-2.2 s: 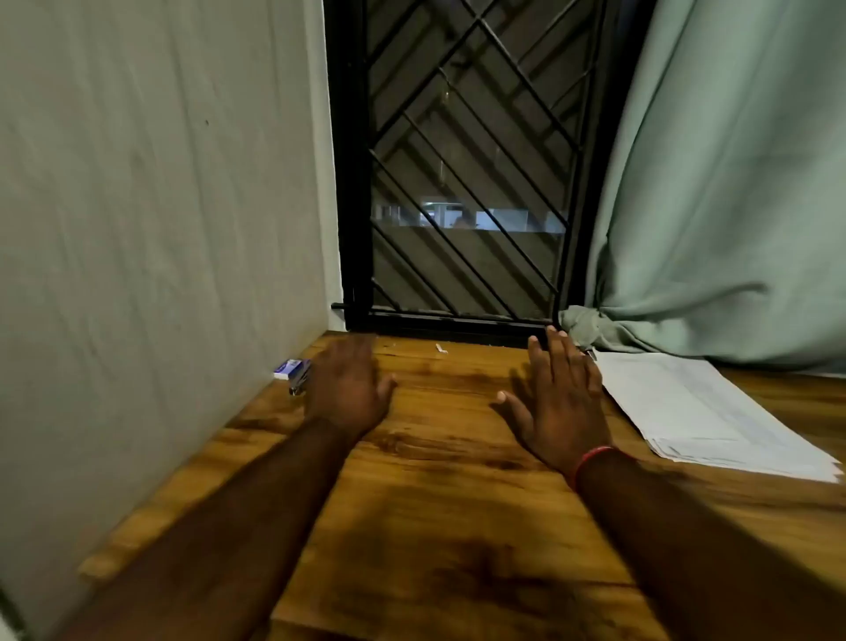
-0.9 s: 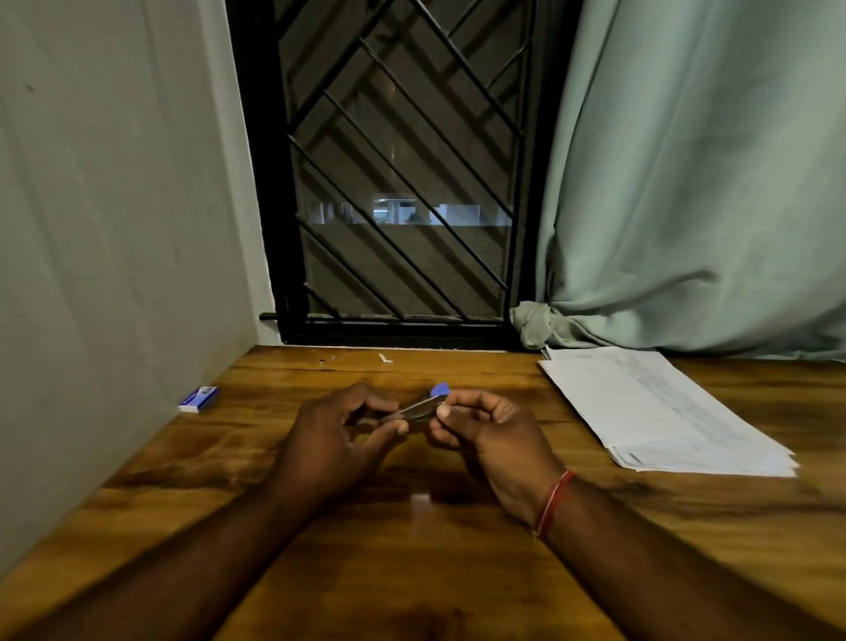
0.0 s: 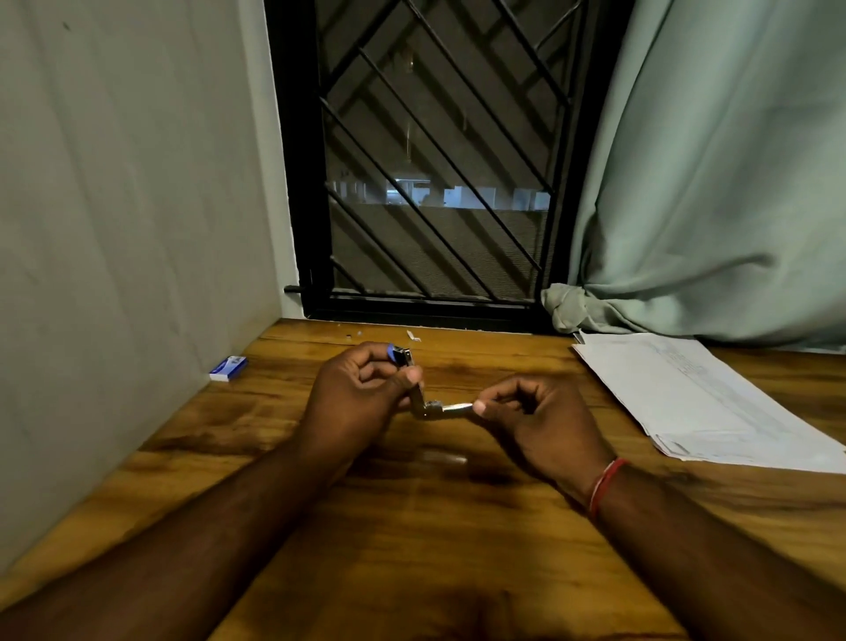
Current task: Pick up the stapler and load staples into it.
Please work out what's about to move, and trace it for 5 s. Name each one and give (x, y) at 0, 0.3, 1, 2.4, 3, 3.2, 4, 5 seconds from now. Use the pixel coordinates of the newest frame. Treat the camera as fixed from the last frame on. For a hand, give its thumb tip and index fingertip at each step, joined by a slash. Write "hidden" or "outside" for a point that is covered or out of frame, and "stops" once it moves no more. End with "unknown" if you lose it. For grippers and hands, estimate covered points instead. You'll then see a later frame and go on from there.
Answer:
small metal stapler with blue tips: (426, 403) (438, 423) (453, 432) (454, 432) (452, 430) (467, 426) (468, 430) (454, 442)
left hand: (416, 372)/(408, 356) (433, 393)/(426, 377) (458, 410)/(448, 380) (433, 394)/(423, 377) (422, 440)/(414, 428) (448, 446)/(467, 400) (460, 449)/(464, 424) (437, 449)/(450, 429)
right hand: (479, 405)/(481, 404) (472, 400)/(474, 376) (460, 401)/(458, 392) (481, 390)/(477, 390) (499, 397)/(493, 398) (490, 398)/(484, 399) (491, 403)/(484, 405) (481, 407)/(482, 410)

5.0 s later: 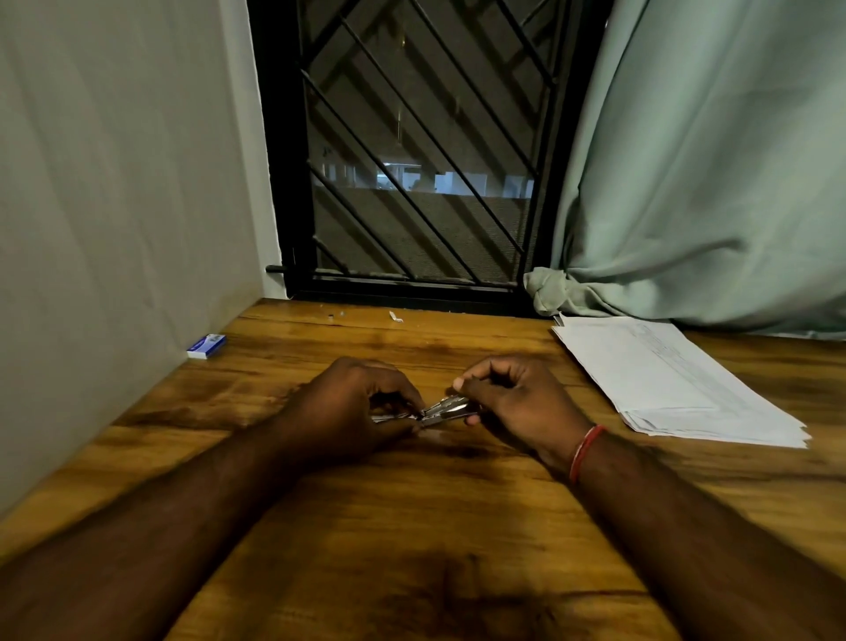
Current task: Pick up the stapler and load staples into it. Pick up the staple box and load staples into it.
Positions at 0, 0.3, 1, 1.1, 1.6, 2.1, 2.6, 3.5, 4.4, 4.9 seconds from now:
small metal stapler with blue tips: (430, 415) (440, 415) (434, 391) (421, 391) (420, 400) (419, 382) (416, 392) (402, 390) (408, 394) (408, 394)
blue and white staple box: (206, 346) (206, 346) (206, 346) (206, 346) (206, 346) (206, 346) (206, 346) hidden (258, 350) (293, 341)
left hand: (413, 423)/(427, 404) (422, 418)/(429, 388) (417, 396)/(422, 395) (419, 411)/(419, 390) (407, 418)/(424, 389) (399, 382)/(413, 367) (376, 369)/(388, 372) (269, 345)/(238, 339) (256, 358)/(262, 343) (313, 350)/(300, 347)
right hand: (459, 383)/(459, 387) (456, 404)/(457, 398) (458, 380)/(456, 369) (459, 387)/(454, 377) (454, 413)/(447, 401) (463, 386)/(457, 386) (461, 385)/(452, 389) (438, 400)/(431, 386) (431, 408)/(424, 405) (478, 362)/(472, 342)

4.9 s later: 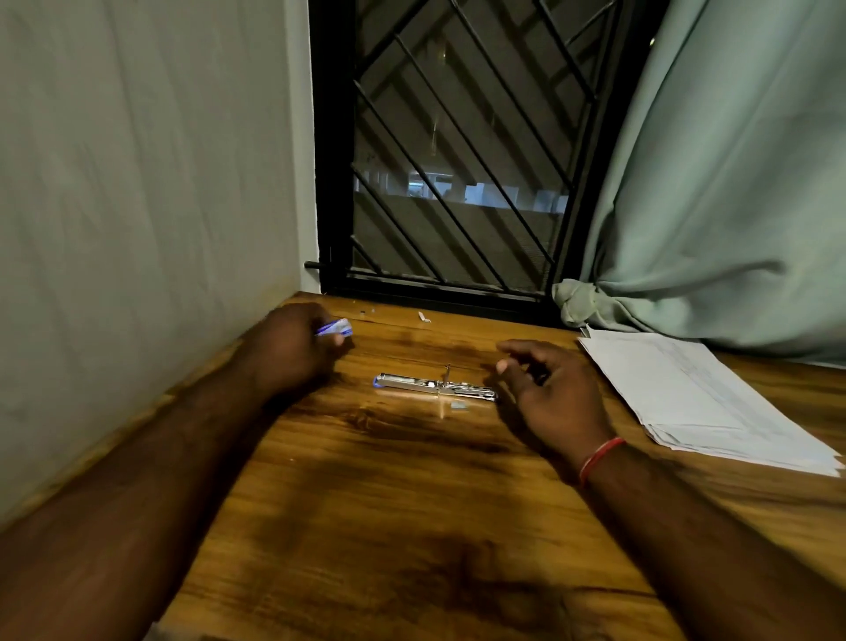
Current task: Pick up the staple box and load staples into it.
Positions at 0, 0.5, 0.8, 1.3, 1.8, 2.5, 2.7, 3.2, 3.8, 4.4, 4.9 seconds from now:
blue and white staple box: (333, 329) (454, 378) (461, 368) (465, 377) (453, 367) (433, 421) (428, 424) stops
left hand: (349, 340)/(337, 336) (456, 403)/(455, 370) (445, 363)/(433, 368) (446, 367)/(447, 378) (427, 358)/(425, 364) (428, 437)/(434, 411) (429, 439)/(433, 416) (428, 441)/(432, 421) (432, 443)/(438, 417) (440, 382)/(443, 383) (450, 388)/(452, 380)
right hand: (505, 363)/(500, 343) (457, 398)/(466, 354) (461, 391)/(471, 361) (454, 392)/(465, 366) (473, 390)/(478, 363) (453, 437)/(454, 406) (452, 422)/(450, 417) (446, 432)/(445, 420) (448, 407)/(447, 406) (469, 375)/(457, 368) (466, 385)/(458, 374)

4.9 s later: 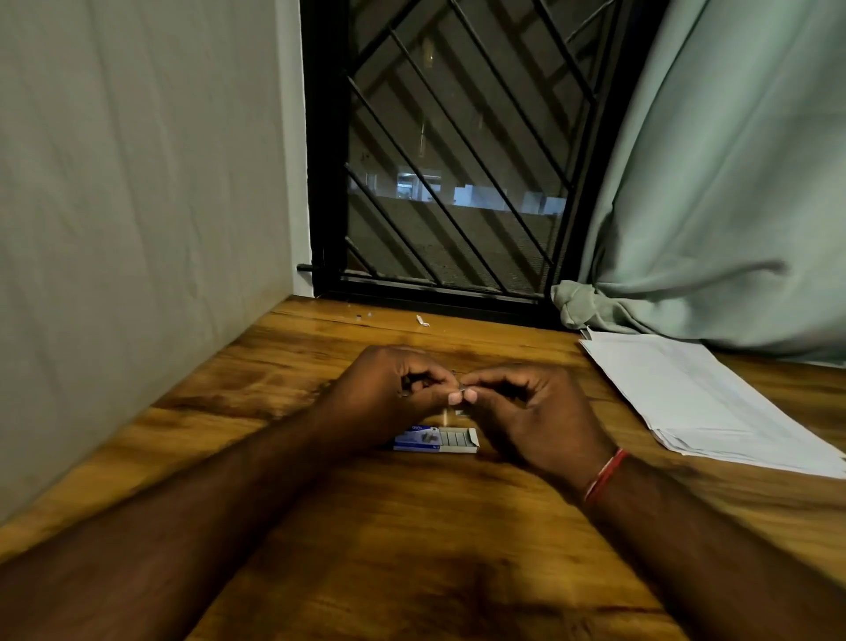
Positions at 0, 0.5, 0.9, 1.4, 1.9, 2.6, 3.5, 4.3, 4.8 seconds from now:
small metal stapler with blue tips: hidden (444, 393) (448, 397) (449, 399) (447, 398) (450, 398) (450, 399) (476, 400) (469, 403)
left hand: (457, 396)/(458, 388) (425, 397)/(439, 379) (427, 400)/(441, 384) (427, 402)/(441, 385) (429, 401)/(439, 386) (429, 402)/(440, 386) (437, 400)/(439, 373) (464, 398)/(477, 394) (454, 398)/(475, 391)
right hand: (473, 393)/(465, 382) (478, 385)/(471, 387) (480, 387)/(473, 394) (480, 389)/(473, 396) (500, 399)/(469, 393) (508, 412)/(482, 396) (492, 410)/(490, 391) (487, 405)/(485, 400) (485, 407)/(478, 397)

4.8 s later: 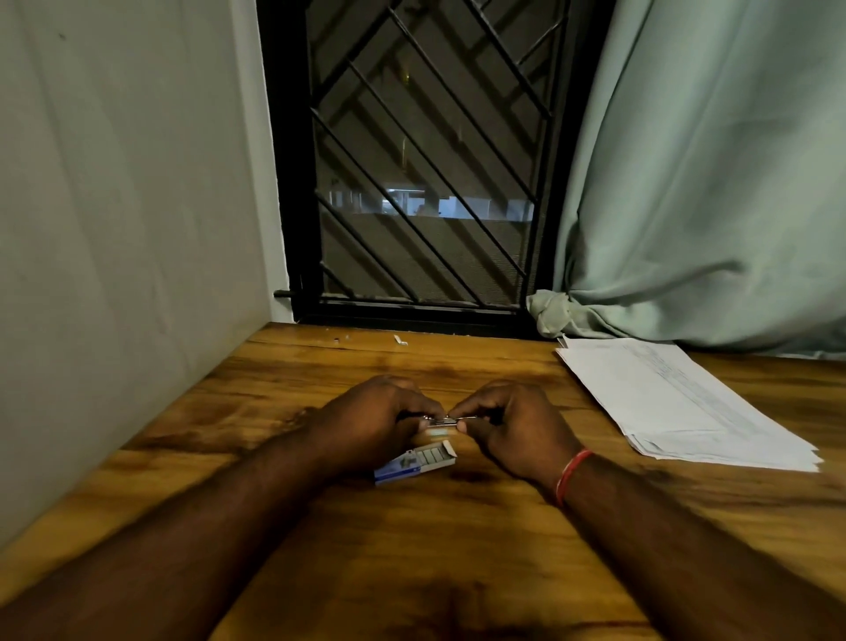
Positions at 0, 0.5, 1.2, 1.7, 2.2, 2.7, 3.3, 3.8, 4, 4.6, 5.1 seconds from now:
small metal stapler with blue tips: (443, 422) (441, 419) (433, 420) (421, 415) stops
blue and white staple box: (415, 463) (415, 463) (415, 463) (415, 463) (420, 456) (420, 449) (419, 450) (413, 451) (417, 450) stops
left hand: (428, 417)/(449, 410) (426, 420)/(448, 407) (419, 420)/(435, 406) (417, 425)/(419, 406) (404, 469)/(404, 443) (411, 464)/(408, 439) (396, 467)/(405, 435) (397, 469)/(406, 438) (383, 469)/(395, 433) (387, 460)/(401, 431) (386, 455)/(404, 427)
right hand: (460, 424)/(452, 415) (463, 419)/(462, 419) (458, 420)/(459, 412) (444, 433)/(439, 432) (454, 416)/(449, 421) (441, 438)/(430, 432) (451, 433)/(437, 430) (433, 444)/(429, 435) (445, 460)/(439, 422) (457, 458)/(457, 444) (460, 455)/(455, 444)

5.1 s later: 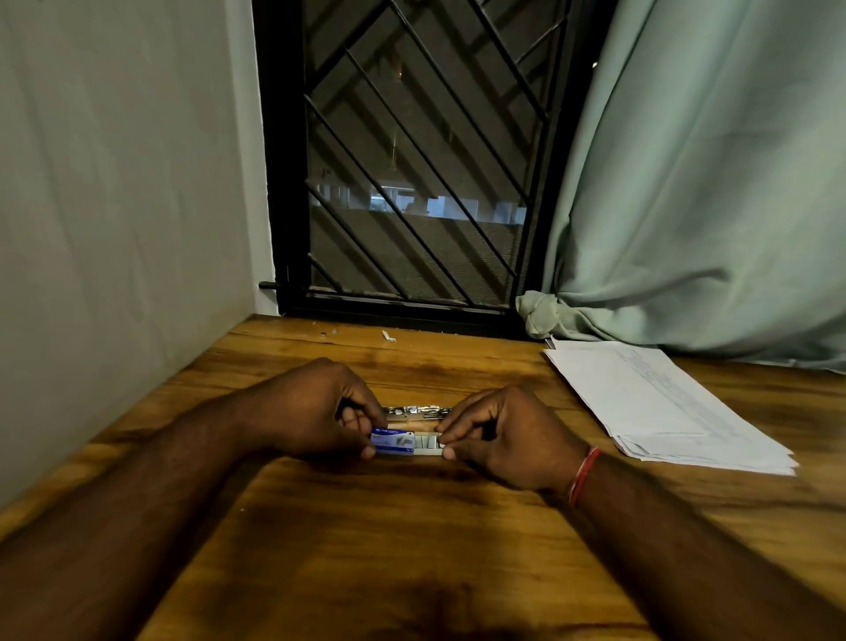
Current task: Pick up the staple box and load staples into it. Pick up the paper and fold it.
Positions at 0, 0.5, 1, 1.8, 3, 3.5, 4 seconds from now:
small metal stapler with blue tips: (412, 412) (412, 412) (412, 412) (412, 412) (405, 416) (433, 410) (434, 418)
blue and white staple box: (407, 443) (404, 441) (405, 443) (410, 443) (227, 357) stops
left hand: (373, 452)/(392, 424) (374, 450)/(390, 425) (379, 443)/(396, 427) (399, 457)/(406, 430) (378, 421)/(376, 409) (425, 418)/(427, 401) (425, 432)/(447, 353)
right hand: (448, 453)/(444, 442) (445, 453)/(445, 442) (439, 451)/(434, 439) (436, 455)/(423, 417) (448, 420)/(452, 415) (448, 399)/(445, 384) (409, 433)/(408, 411)

